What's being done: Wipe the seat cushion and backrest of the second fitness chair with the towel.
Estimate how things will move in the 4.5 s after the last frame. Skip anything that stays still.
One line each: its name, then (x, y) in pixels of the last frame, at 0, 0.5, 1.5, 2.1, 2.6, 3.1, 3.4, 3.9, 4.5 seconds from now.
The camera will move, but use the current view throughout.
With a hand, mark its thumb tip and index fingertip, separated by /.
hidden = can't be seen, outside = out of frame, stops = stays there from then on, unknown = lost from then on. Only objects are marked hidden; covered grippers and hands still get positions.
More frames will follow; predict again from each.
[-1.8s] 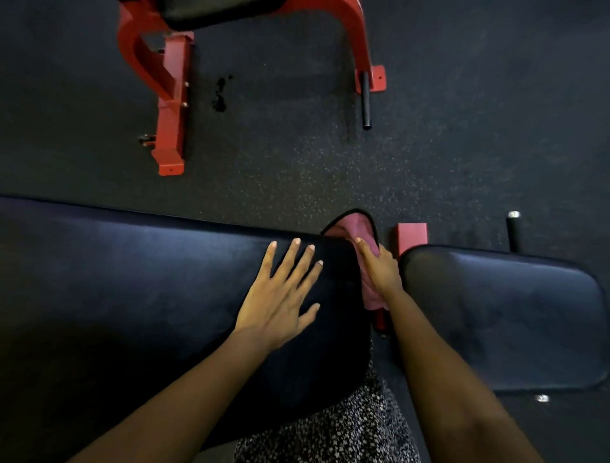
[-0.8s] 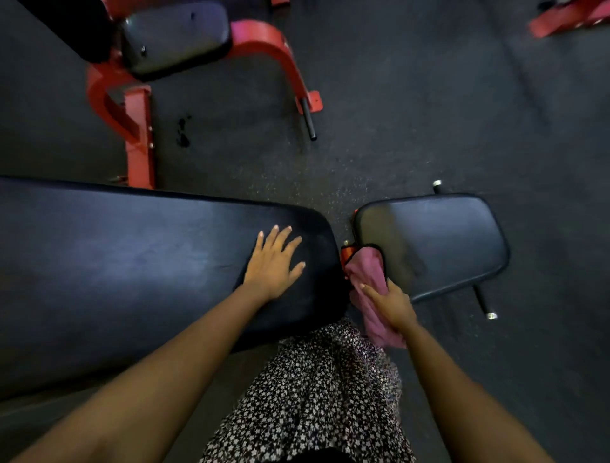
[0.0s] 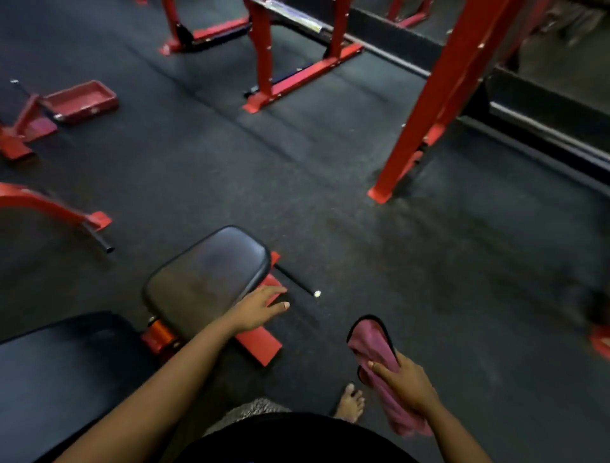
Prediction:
pink and grey towel: (384, 374) (458, 281) (333, 108) (189, 89) (73, 87) outside outside outside outside
left hand: (288, 304)/(285, 289) (352, 270)/(347, 265) (270, 136)/(261, 141) (205, 161)/(206, 170) (58, 137)/(58, 152) outside outside outside outside
right hand: (371, 363)/(377, 358) (444, 267)/(445, 263) (322, 106)/(319, 106) (182, 85)/(168, 88) (68, 87)/(63, 90) outside outside outside outside

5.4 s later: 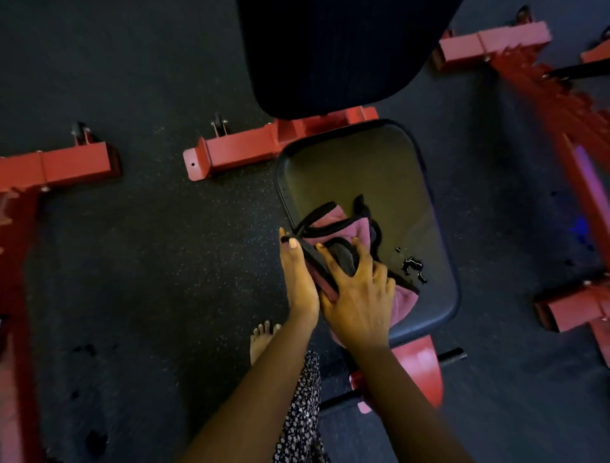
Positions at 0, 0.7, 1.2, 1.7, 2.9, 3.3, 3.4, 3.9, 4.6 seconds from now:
pink and grey towel: (351, 263) (456, 260) (393, 144) (421, 149) (418, 350) (364, 321) (346, 311) (268, 269) (309, 211)
left hand: (301, 239)/(298, 234) (363, 260)/(320, 236) (381, 228)/(372, 194) (378, 226)/(372, 191) (357, 250)/(377, 212) (347, 243)/(372, 214) (334, 235)/(359, 210) (258, 192)/(266, 169) (258, 234)/(258, 245)
right hand: (317, 286)/(329, 246) (449, 255)/(461, 228) (378, 148)/(373, 120) (413, 145)/(430, 134) (401, 327)/(412, 350) unknown

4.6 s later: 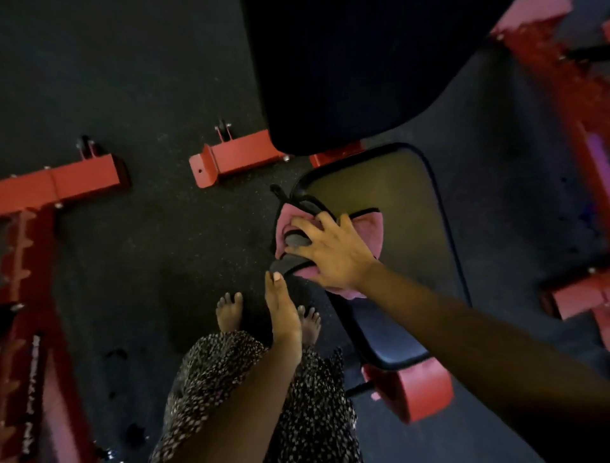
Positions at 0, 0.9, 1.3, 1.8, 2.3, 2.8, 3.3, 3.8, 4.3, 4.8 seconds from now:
pink and grey towel: (326, 243) (393, 180) (411, 245) (527, 181) outside outside outside hidden outside (316, 72)
left hand: (281, 272)/(278, 274) (308, 224)/(292, 226) (301, 222)/(283, 217) outside unknown
right hand: (303, 276)/(290, 247) (374, 180)/(377, 147) (406, 245)/(411, 209) (532, 184)/(579, 76) outside outside unknown

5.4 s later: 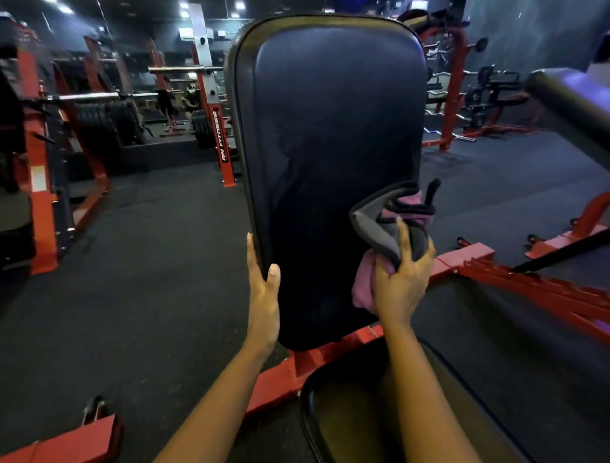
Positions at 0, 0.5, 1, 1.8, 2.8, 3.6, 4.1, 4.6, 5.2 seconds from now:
pink and grey towel: (393, 241) (387, 286) (296, 358) (270, 52) (436, 90) (416, 293) (372, 314) (306, 345) (258, 95)
left hand: (279, 264)/(251, 233) (283, 265)/(252, 231) (262, 268)/(249, 243) (242, 120)/(225, 109) (278, 166)/(228, 122) (303, 262)/(251, 226) unknown
right hand: (385, 255)/(399, 219) (373, 291)/(399, 271) (287, 374)/(297, 334) (212, 77)/(211, 28) (423, 90)/(434, 95) (402, 262)/(387, 283) unknown

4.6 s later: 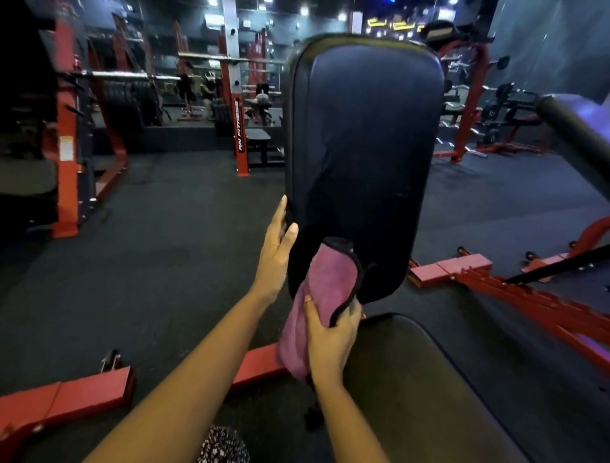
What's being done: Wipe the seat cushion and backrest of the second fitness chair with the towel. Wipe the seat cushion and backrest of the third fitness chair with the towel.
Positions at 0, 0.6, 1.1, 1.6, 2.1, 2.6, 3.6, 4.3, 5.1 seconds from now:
pink and grey towel: (322, 301) (310, 96) (311, 274) (323, 328) (367, 249) (392, 332) (424, 372) hidden hidden
left hand: (298, 221)/(285, 194) (242, 176)/(247, 163) (280, 201)/(275, 190) (316, 233)/(295, 215) (316, 234)/(294, 214) (299, 275)/(281, 246) (391, 384)/(375, 349) outside unknown
right hand: (310, 294)/(333, 280) (285, 143)/(283, 98) (296, 325)/(287, 293) (314, 367)/(302, 339) (359, 268)/(363, 232) (379, 328)/(367, 306) (408, 386)/(413, 355) unknown

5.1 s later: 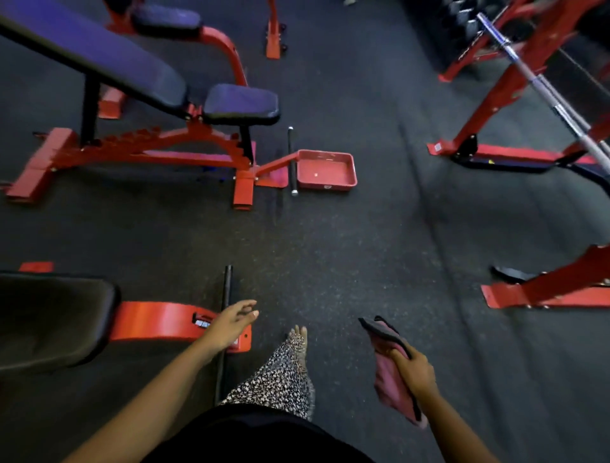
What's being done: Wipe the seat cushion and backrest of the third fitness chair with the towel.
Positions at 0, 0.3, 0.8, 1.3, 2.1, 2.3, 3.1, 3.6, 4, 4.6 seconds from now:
pink and grey towel: (393, 368) (365, 240) (299, 138) (244, 98) outside outside outside outside outside outside
left hand: (254, 312)/(255, 303) (235, 245)/(234, 246) (220, 157)/(217, 166) (195, 152)/(192, 161) outside outside outside outside outside outside
right hand: (392, 343)/(394, 334) (361, 231)/(359, 225) (293, 132)/(286, 129) (236, 93)/(229, 91) outside outside outside outside outside outside

